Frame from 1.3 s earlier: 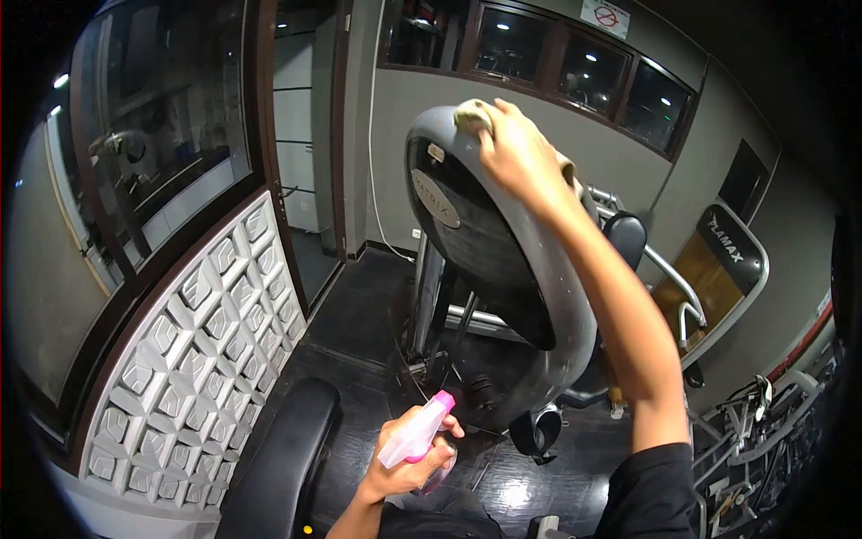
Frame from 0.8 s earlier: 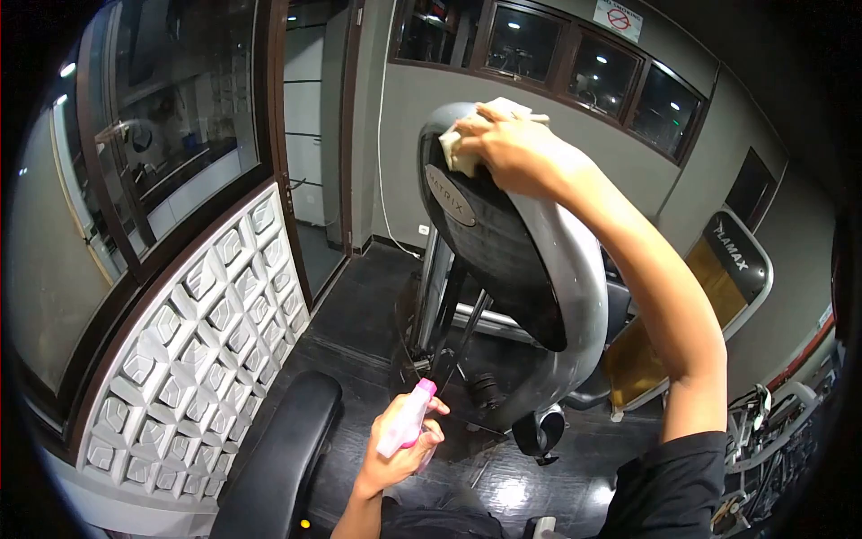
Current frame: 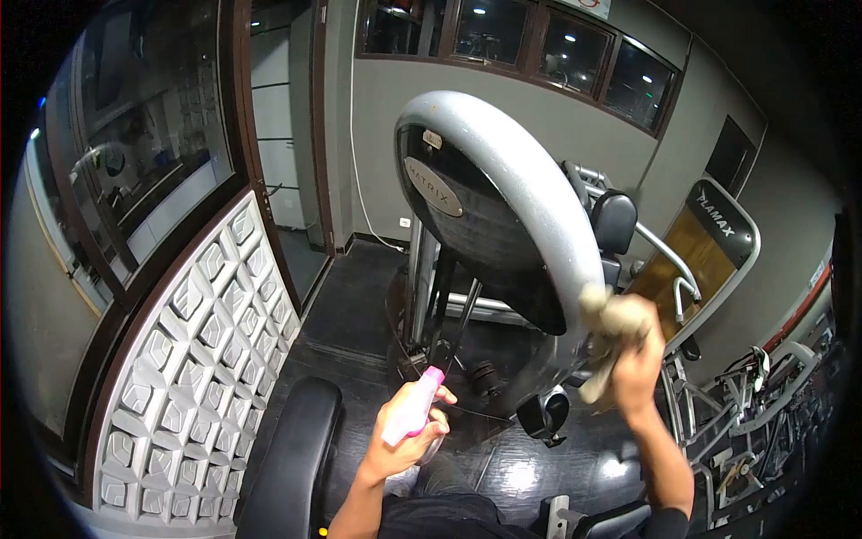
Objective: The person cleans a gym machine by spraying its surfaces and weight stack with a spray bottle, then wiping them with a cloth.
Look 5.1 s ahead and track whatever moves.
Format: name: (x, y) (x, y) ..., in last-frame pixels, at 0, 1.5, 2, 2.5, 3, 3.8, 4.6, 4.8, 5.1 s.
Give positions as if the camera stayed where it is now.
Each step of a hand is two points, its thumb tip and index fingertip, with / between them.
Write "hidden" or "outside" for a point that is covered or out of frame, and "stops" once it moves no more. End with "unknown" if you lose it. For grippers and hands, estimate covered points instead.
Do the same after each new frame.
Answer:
pink and clear spray bottle: (416, 414) (426, 412) (393, 427) (393, 438) (411, 438) (435, 451) (426, 462) (430, 460) (436, 467)
beige cleaning cloth: (609, 330) (554, 337) (350, 97) (440, 190) (576, 380) (549, 270) (562, 199) (503, 117) (507, 121)
left hand: (450, 426)/(442, 393) (458, 420)/(449, 390) (425, 429)/(410, 401) (425, 438)/(411, 411) (446, 445)/(436, 414) (465, 457)/(460, 428) (455, 469)/(451, 439) (457, 466)/(454, 438) (470, 482)/(464, 445)
right hand: (618, 325)/(612, 309) (562, 379)/(562, 369) (371, 82)/(350, 64) (480, 225)/(478, 216) (597, 397)/(587, 389) (562, 287)/(544, 259) (577, 220)/(572, 172) (518, 126)/(511, 105) (526, 152)/(510, 117)

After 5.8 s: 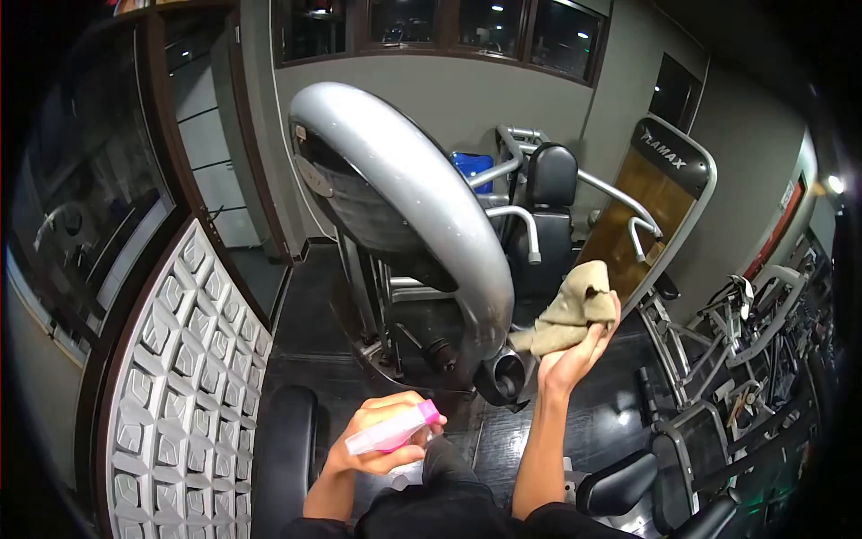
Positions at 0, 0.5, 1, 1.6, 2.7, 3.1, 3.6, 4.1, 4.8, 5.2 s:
pink and clear spray bottle: (397, 435) (450, 406) (474, 402) (493, 406) (498, 408) (482, 419) (483, 422) (480, 417) (479, 415) (489, 408)
beige cleaning cloth: (572, 310) (488, 254) (524, 316) (530, 349) (510, 207) (495, 318) (461, 242) (499, 330) (504, 332) (507, 285)
left hand: (430, 451)/(437, 423) (476, 419)/(453, 381) (499, 405)/(483, 374) (501, 393)/(482, 374) (508, 391)/(494, 382) (488, 401)/(475, 391) (490, 404)/(475, 398) (486, 399)/(473, 392) (483, 401)/(472, 389) (493, 394)/(481, 381)
right hand: (603, 319)/(611, 293) (485, 292)/(486, 248) (527, 319)/(527, 302) (534, 350)/(532, 333) (501, 237)/(515, 193) (494, 334)/(486, 317) (462, 252)/(445, 229) (497, 334)/(494, 319) (500, 317)/(495, 300) (504, 296)/(508, 267)

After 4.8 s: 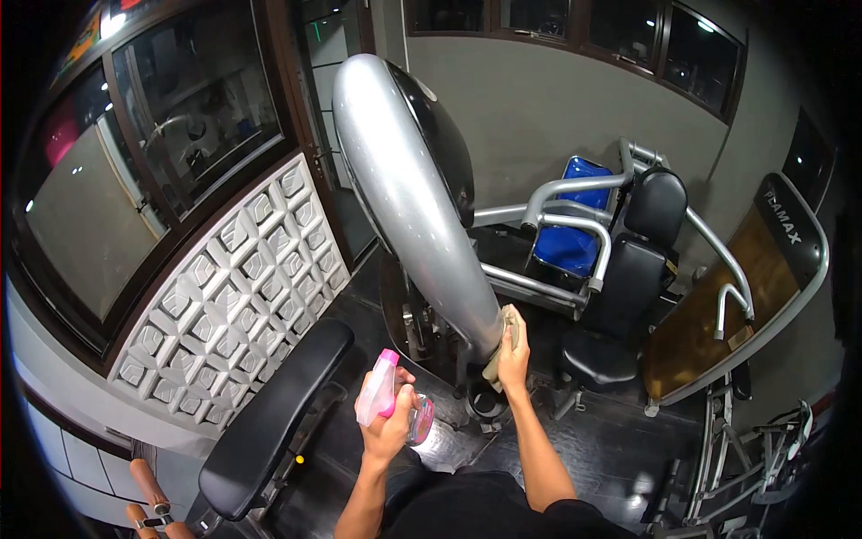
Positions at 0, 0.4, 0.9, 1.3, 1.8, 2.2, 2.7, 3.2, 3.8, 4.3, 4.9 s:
pink and clear spray bottle: (392, 399) (403, 398) (389, 393) (382, 388) (327, 360) (294, 340) (290, 329) (302, 329) (298, 335) (325, 363) (371, 400)
beige cleaning cloth: (504, 344) (500, 288) (501, 354) (511, 325) (473, 325) (470, 295) (467, 314) (431, 279) (476, 374) (485, 378) (497, 374)
left hand: (405, 388)/(401, 371) (415, 387)/(412, 369) (399, 383)/(395, 365) (394, 378)/(390, 362) (340, 350)/(335, 335) (309, 335)/(305, 322) (302, 324)/(301, 312) (316, 327)/(315, 315) (311, 335)/(311, 322) (338, 376)/(343, 363) (381, 415)/(390, 402)
right hand: (506, 326)/(510, 306) (495, 299)/(506, 268) (506, 335)/(513, 317) (512, 321)/(529, 298) (443, 337)/(424, 329) (450, 308)/(423, 305) (447, 324)/(435, 314) (436, 295)/(415, 275) (476, 389)/(481, 371) (487, 386)/(501, 368) (499, 378)/(519, 350)

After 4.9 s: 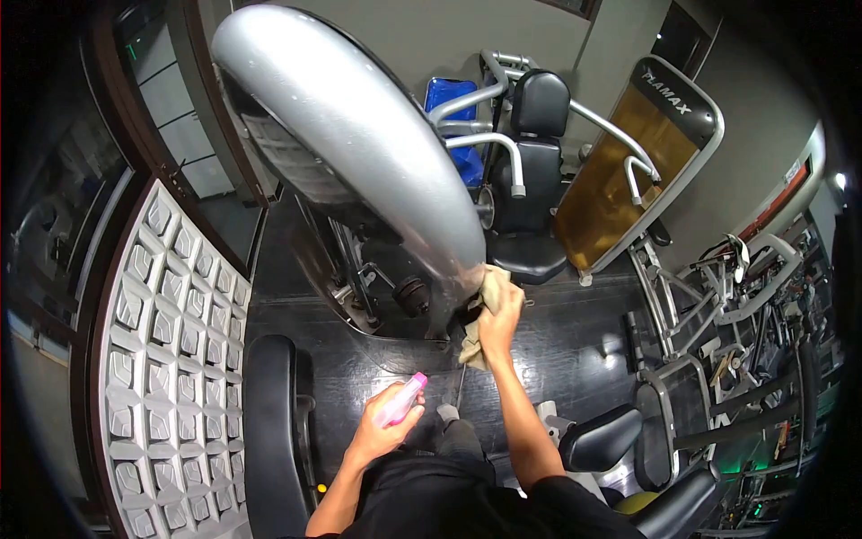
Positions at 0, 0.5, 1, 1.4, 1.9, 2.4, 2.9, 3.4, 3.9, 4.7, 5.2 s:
pink and clear spray bottle: (401, 403) (417, 395) (426, 386) (447, 389) (451, 399) (445, 409) (450, 408) (469, 401) (443, 439) (435, 434) (463, 372)
beige cleaning cloth: (485, 310) (502, 331) (494, 339) (483, 295) (528, 316) (481, 304) (496, 328) (493, 336) (477, 281) (468, 285) (476, 251)
left hand: (421, 411)/(420, 393) (437, 393)/(434, 383) (444, 383)/(438, 370) (462, 383)/(455, 370) (464, 390)/(456, 378) (456, 400)/(447, 389) (461, 397)/(452, 385) (481, 394)/(474, 381) (455, 428)/(447, 416) (447, 424)/(438, 411) (472, 361)/(460, 352)
right hand: (488, 312)/(496, 279) (512, 324)/(509, 303) (506, 349)/(497, 323) (488, 313)/(480, 282) (536, 300)/(523, 297) (482, 304)/(479, 287) (495, 318)/(486, 309) (492, 326)/(482, 320) (479, 278)/(494, 254) (469, 258)/(458, 259) (475, 257)/(470, 228)

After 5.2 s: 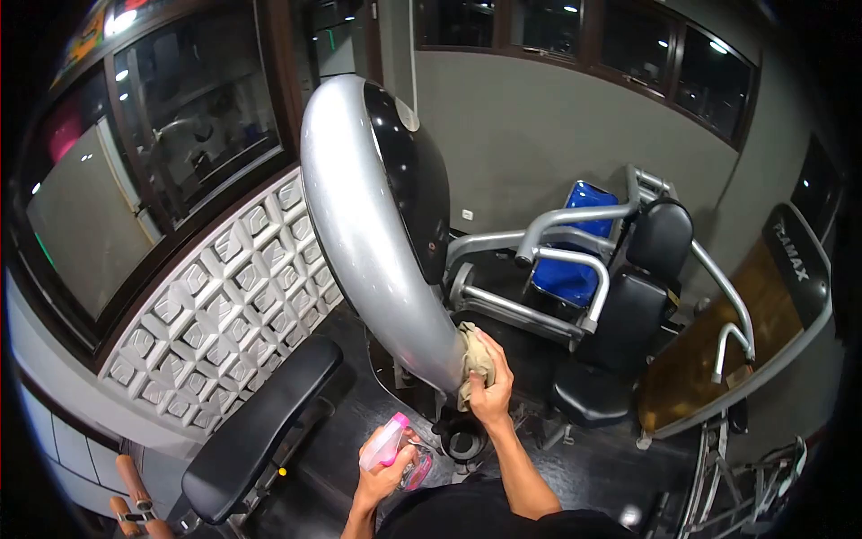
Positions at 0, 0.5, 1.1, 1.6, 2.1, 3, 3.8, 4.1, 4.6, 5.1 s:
pink and clear spray bottle: (396, 450) (386, 455) (401, 455) (408, 450) (406, 458) (417, 471) (399, 480) (375, 478) (341, 481) (307, 498)
beige cleaning cloth: (473, 361) (353, 242) (333, 176) (480, 371) (448, 296) (467, 361) (431, 356) (369, 279) (461, 392) (443, 372)
left hand: (410, 447)/(407, 434) (400, 449)/(391, 437) (414, 448)/(405, 435) (421, 443)/(413, 432) (419, 453)/(409, 440) (432, 465)/(422, 450) (415, 475)/(409, 461) (395, 475)/(388, 458) (360, 484)/(357, 468) (322, 496)/(316, 482)
right hand: (469, 366)/(479, 338) (373, 253)/(348, 192) (345, 181)/(318, 157) (478, 361)/(478, 339) (438, 292)/(434, 261) (468, 366)/(470, 333) (424, 370)/(411, 359) (366, 309)/(334, 287) (438, 419)/(422, 398) (433, 410)/(434, 401)

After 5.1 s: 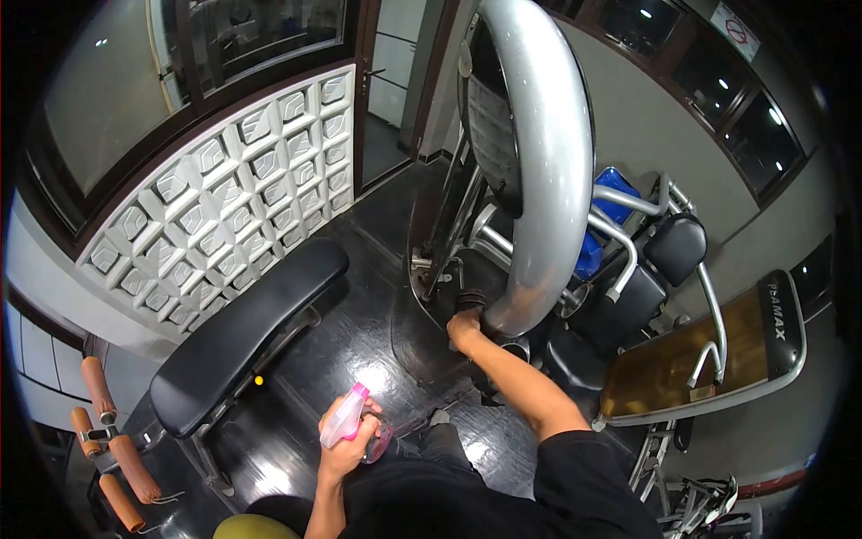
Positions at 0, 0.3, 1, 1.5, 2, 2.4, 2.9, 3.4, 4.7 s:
pink and clear spray bottle: (356, 422) (358, 419) (410, 392) (435, 380) (523, 366) (544, 369) (565, 380) (596, 330) (620, 325)
beige cleaning cloth: (535, 296) (542, 276) (563, 204) (525, 336) (561, 279) (543, 302) (556, 287) (545, 324) (572, 79)
left hand: (375, 418)/(370, 402) (378, 417)/(373, 400) (426, 391)/(426, 375) (450, 380)/(449, 364) (536, 365)/(532, 350) (554, 366)/(547, 350) (572, 374)/(564, 357) (605, 315)/(603, 307) (625, 312)/(616, 298)
right hand: (459, 337)/(460, 328) (462, 342)/(463, 339) (551, 230)/(548, 197) (519, 338)/(548, 317) (554, 287)/(573, 253) (537, 305)/(536, 276) (548, 299)/(563, 263) (544, 324)/(546, 299) (573, 70)/(574, 44)

